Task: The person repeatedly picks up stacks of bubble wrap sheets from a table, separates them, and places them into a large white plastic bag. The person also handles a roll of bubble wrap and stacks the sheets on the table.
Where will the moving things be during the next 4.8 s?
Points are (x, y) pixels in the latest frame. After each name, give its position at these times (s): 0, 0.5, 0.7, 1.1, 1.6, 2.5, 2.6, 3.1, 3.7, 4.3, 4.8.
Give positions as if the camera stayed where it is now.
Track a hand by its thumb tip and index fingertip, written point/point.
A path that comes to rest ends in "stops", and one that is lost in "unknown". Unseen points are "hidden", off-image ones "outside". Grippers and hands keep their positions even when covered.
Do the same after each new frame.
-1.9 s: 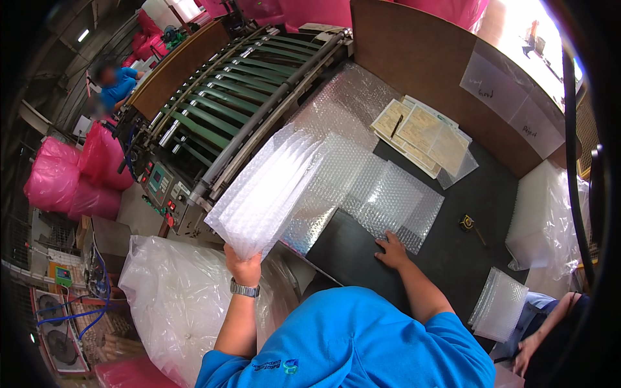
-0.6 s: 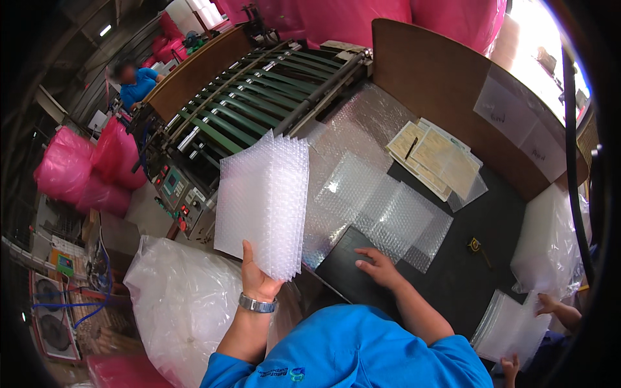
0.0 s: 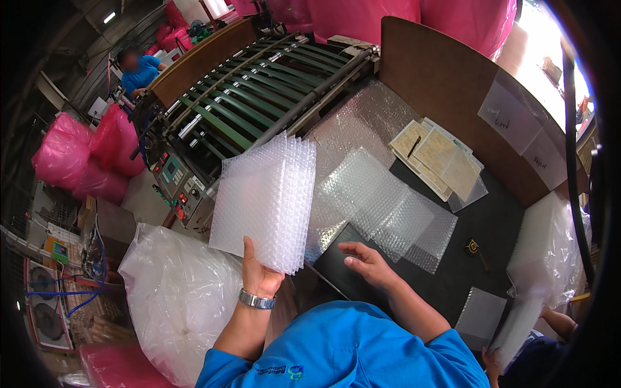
stack of bubble wrap sheets: (265, 204) (282, 212) (311, 222) (359, 215) (468, 222) (493, 230) stops
stack of bubble wrap sheets: (388, 209) (388, 209) (388, 209) (388, 209) (388, 209) (388, 209) (388, 209) (358, 178) (360, 211) (330, 239) (324, 237)
left hand: (246, 236)/(270, 226) (271, 246)/(286, 239) (304, 255)/(303, 246) (346, 263)/(337, 246) (318, 284)/(315, 277) (339, 203)/(329, 193) (345, 191)/(329, 176) (360, 207)/(347, 185) (348, 252)/(339, 227) (344, 258)/(323, 219) (333, 253)/(324, 231)
right hand: (346, 260)/(341, 247) (355, 247)/(341, 230) (348, 249)/(340, 234) (385, 248)/(374, 240) (467, 248)/(468, 242) (462, 240)/(464, 251) (450, 237)/(456, 248) (430, 227)/(432, 231) (404, 261)/(412, 243) (402, 255)/(406, 242) (414, 256)/(431, 217)

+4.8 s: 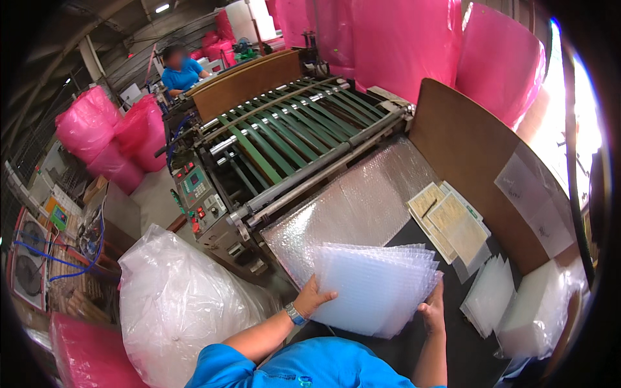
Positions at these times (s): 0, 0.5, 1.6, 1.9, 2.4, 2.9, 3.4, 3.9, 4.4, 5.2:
stack of bubble wrap sheets: (374, 288) (386, 308) (408, 272) (405, 273) (402, 264) (407, 263) (377, 261) (409, 273) (408, 276) (436, 343)
left hand: (338, 297)/(333, 275) (333, 320)/(339, 304) (332, 288)/(331, 280) (336, 293)/(331, 281) (340, 300)/(333, 287) (342, 302)/(336, 294) (320, 295)/(314, 285) (316, 301)/(312, 289) (323, 301)/(320, 287) (325, 301)/(333, 285)
right hand: (412, 310)/(434, 277) (385, 322)/(390, 309) (392, 297)/(369, 287) (379, 298)/(374, 285) (363, 301)/(358, 288) (363, 300)/(357, 289) (442, 267)/(444, 257) (407, 270)/(406, 259) (415, 276)/(418, 271) (408, 335)/(409, 327)

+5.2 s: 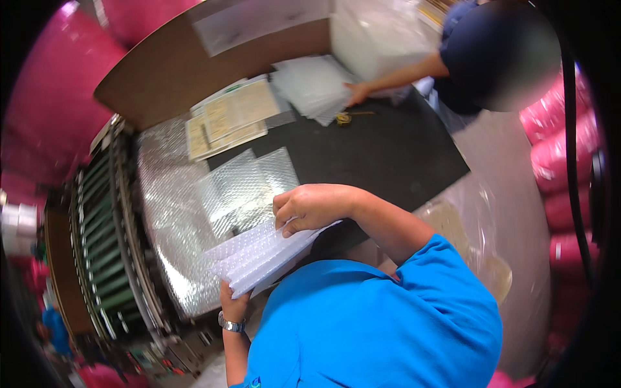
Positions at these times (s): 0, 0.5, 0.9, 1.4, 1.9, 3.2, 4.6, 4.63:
stack of bubble wrap sheets: (264, 252) (293, 222) (286, 211) (381, 194) (427, 202) hidden hidden hidden
few bubble wrap sheets: hidden (423, 207) (470, 214) (535, 208) (537, 221) (265, 309) outside outside
left hand: (250, 286)/(235, 274) (270, 250)/(263, 232) (256, 231)/(257, 221) (353, 196)/(361, 202) (415, 197)/(416, 200) (257, 344)/(246, 342) outside outside
right hand: (289, 235)/(281, 229) (441, 236)/(453, 219) (482, 236)/(508, 217) (544, 263)/(561, 262) (540, 267)/(554, 268) (284, 271)/(258, 260) outside outside

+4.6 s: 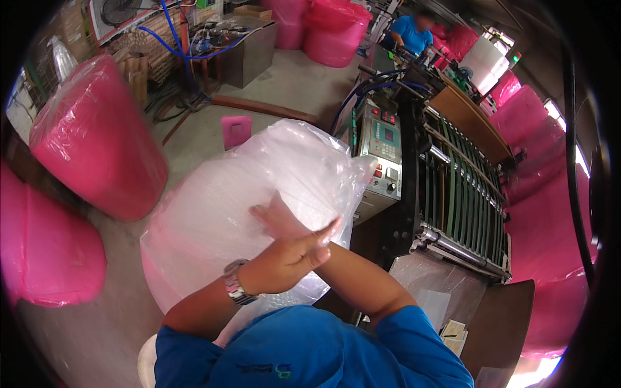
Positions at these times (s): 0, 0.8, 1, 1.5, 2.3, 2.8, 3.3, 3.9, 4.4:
stack of bubble wrap sheets: (430, 306) (430, 306) (430, 306) (430, 306) (459, 343) (463, 323) (449, 340) (442, 365) (437, 385)
large white plastic bag: (247, 213) (264, 215) (274, 210) stops
left hand: (323, 251)/(331, 217) (261, 209)/(262, 191) (321, 270)/(328, 246) unknown
right hand: (265, 206)/(270, 193) (319, 310)/(319, 298) (348, 322)/(348, 311) (373, 384)/(376, 378) (403, 369)/(391, 368) (408, 360)/(401, 358) (393, 363)/(394, 362) (392, 380)/(400, 375) outside/(417, 380)

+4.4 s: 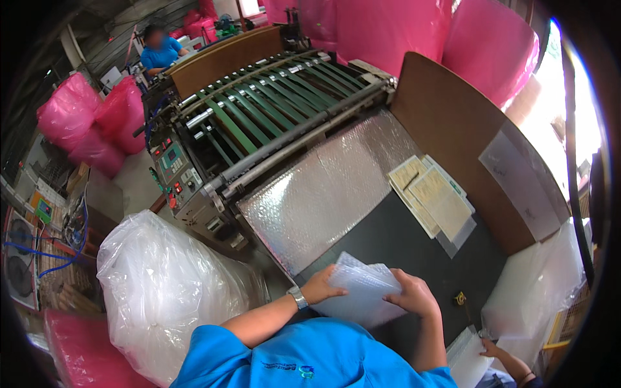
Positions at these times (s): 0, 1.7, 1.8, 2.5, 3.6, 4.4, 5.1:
stack of bubble wrap sheets: (361, 291) (357, 286) (359, 283) (323, 234) (331, 244) (341, 249) (324, 247)
left hand: (346, 297)/(344, 268) (330, 285)/(321, 271) (329, 283)/(321, 269) (305, 277)/(280, 252) (326, 305)/(310, 280) (323, 303)/(320, 292) (294, 290)/(279, 273)
right hand: (387, 302)/(392, 275) (379, 302)/(382, 287) (380, 302)/(382, 285) (346, 277)/(328, 266) (348, 277)/(330, 268) (345, 277)/(330, 268) (390, 255)/(391, 242)

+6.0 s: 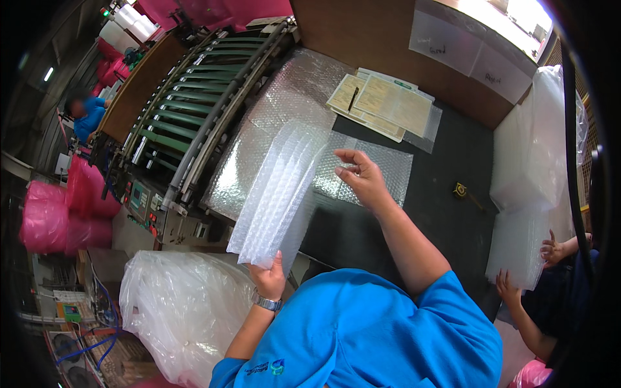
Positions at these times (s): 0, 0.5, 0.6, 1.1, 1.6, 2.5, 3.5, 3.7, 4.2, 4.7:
stack of bubble wrap sheets: (279, 199) (323, 237) (336, 236) (454, 243) (457, 240) stops
few bubble wrap sheets: hidden hidden hidden (299, 218) (290, 206) (160, 328) hidden hidden hidden hidden
loose bubble wrap sheets: (374, 173) (374, 173) (374, 173) (374, 173) (374, 173) (374, 173) (374, 173) (374, 173) (374, 173) (344, 167)
large white plastic bag: (184, 312) (184, 312) (184, 312) (184, 312) (184, 312) (125, 337) (168, 311) (169, 292) stops
left hand: (277, 253)/(256, 243) (292, 261)/(281, 236) (293, 251)/(278, 229) (270, 231)/(263, 217) (281, 237)/(275, 221) (106, 346)/(103, 339) (159, 314)/(156, 307) (146, 304)/(134, 303) (248, 203)/(242, 189) (295, 162)/(272, 152)
right hand: (336, 172)/(336, 153) (351, 227)/(346, 210) (367, 224)/(365, 207) (464, 270)/(465, 268) (374, 231)/(358, 205) (177, 313)/(160, 316) (201, 276)/(190, 261) (285, 273)/(281, 250) (400, 208)/(410, 205) (403, 183)/(410, 193)

